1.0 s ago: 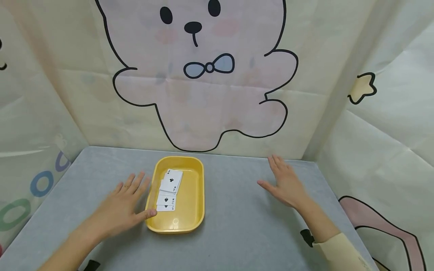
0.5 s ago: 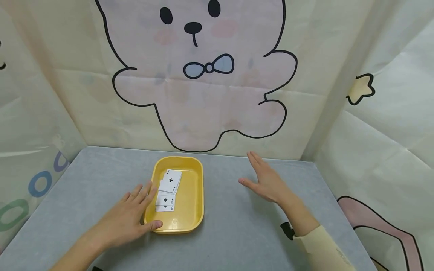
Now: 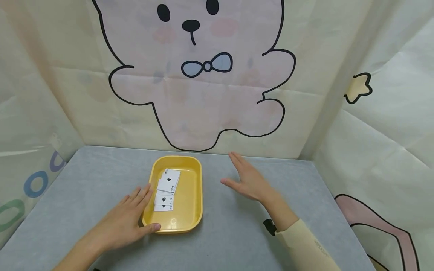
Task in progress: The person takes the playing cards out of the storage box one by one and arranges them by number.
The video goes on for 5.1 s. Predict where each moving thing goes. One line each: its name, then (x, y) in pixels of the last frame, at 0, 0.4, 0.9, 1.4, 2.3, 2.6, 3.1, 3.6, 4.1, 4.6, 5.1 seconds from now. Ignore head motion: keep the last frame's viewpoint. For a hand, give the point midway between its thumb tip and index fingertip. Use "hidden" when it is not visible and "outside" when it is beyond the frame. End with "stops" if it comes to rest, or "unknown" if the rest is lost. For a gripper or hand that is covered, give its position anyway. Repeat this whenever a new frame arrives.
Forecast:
right hand: (229, 167) (214, 167) (197, 167) (180, 172) (169, 174) (169, 177) (170, 181) (170, 182) (171, 180) (169, 178) (167, 177)

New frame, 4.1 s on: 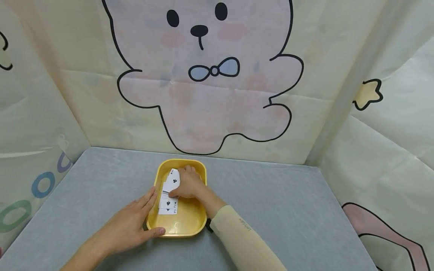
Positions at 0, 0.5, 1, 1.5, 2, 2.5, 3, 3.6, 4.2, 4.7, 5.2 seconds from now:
ace of clubs playing card: (174, 181) (174, 179) (173, 179) (176, 172) (186, 162) (203, 158) (222, 160) (227, 170) (225, 176) stops
right hand: (175, 183) (174, 182) (172, 181) (176, 172) (187, 162) (205, 157) (223, 160) (231, 169) (229, 176) (228, 176) (232, 170)

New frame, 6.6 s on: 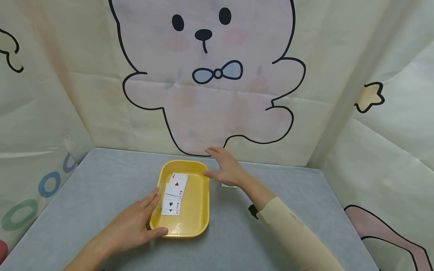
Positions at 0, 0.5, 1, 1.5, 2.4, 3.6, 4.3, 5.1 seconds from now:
ace of hearts playing card: (176, 184) (176, 184) (176, 184) (176, 184) (176, 184) (176, 184) (177, 180) (198, 170)
right hand: (207, 162) (189, 166) (178, 173) (172, 178) (175, 186) (174, 185) (174, 180) (196, 170)

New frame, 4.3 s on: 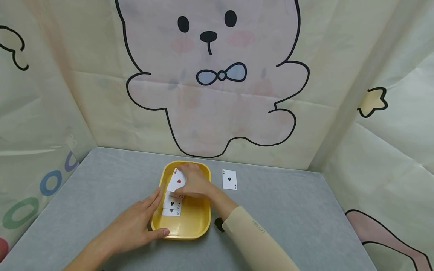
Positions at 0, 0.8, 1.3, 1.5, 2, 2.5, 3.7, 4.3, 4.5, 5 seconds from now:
ace of hearts playing card: (179, 181) (200, 171) (217, 172) (223, 173) (238, 174) (245, 178) stops
right hand: (176, 181) (198, 171) (214, 172) (221, 172) (237, 174) (244, 178) (246, 181) (249, 169) (245, 167) (227, 168)

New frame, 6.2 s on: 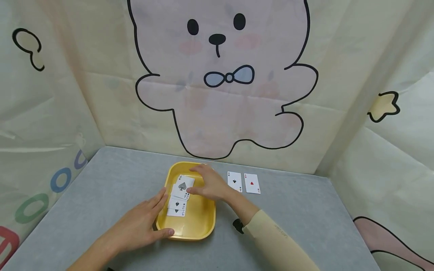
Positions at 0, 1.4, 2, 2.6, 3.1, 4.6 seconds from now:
ace of spades playing card: (182, 186) (182, 186) (182, 187) (182, 186) (185, 181) (235, 175)
right hand: (190, 181) (184, 189) (183, 189) (182, 188) (185, 184) (235, 176)

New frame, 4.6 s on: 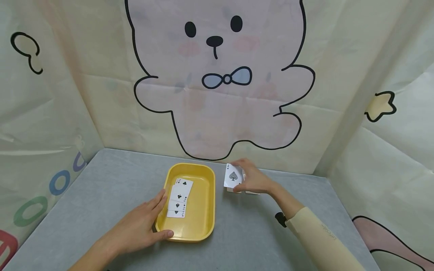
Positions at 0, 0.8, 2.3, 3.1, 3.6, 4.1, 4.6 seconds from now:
ace of spades playing card: (233, 176) (260, 176) (267, 185) stops
right hand: (234, 177) (261, 178) (269, 187) (270, 177) (259, 171) (243, 171) (224, 174)

